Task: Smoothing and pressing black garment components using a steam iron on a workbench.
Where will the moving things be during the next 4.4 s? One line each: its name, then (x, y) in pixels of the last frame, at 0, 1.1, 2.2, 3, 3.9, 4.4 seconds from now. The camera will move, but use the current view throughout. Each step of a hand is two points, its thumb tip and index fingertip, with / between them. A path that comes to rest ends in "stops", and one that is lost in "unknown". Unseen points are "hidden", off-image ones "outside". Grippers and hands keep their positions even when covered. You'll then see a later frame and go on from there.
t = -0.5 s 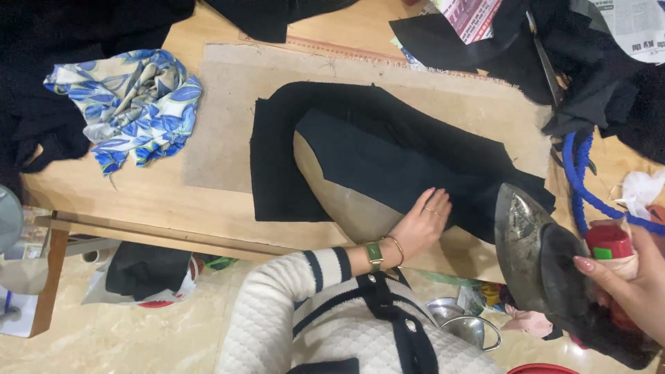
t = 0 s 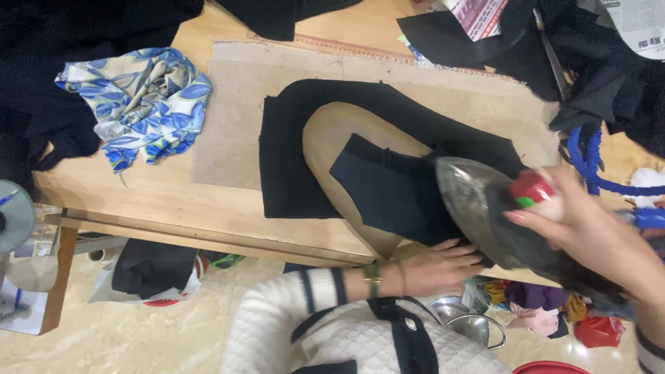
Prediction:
steam iron with red-tipped handle: (516, 226) (383, 182) (386, 188) stops
black garment piece: (421, 199) (433, 238) stops
left hand: (462, 292)/(483, 270) (391, 270)/(403, 259) (400, 270)/(404, 255) (395, 271)/(401, 256) stops
right hand: (512, 219)/(528, 176) (361, 183)/(371, 157) (359, 183)/(372, 154) (360, 183)/(371, 156) (360, 186)/(370, 155) (363, 181)/(373, 156)

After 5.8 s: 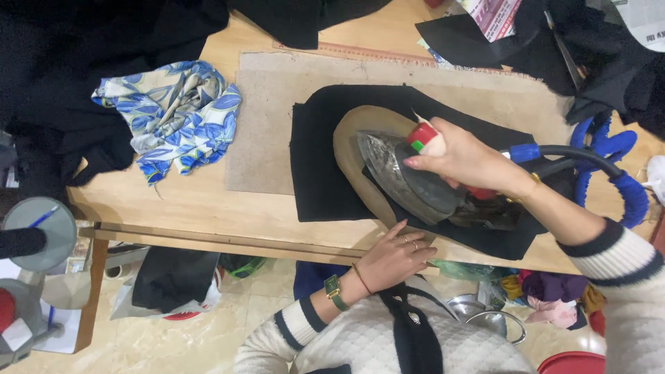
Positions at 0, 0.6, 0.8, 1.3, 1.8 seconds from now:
steam iron with red-tipped handle: (431, 175) (594, 287) (626, 302) outside outside
left hand: (427, 265)/(434, 251) (428, 226)/(427, 190) (436, 220)/(429, 181) (424, 216)/(417, 178) (423, 213)/(415, 177)
right hand: (411, 163)/(422, 149) (597, 297)/(609, 287) (649, 320)/(636, 296) outside outside

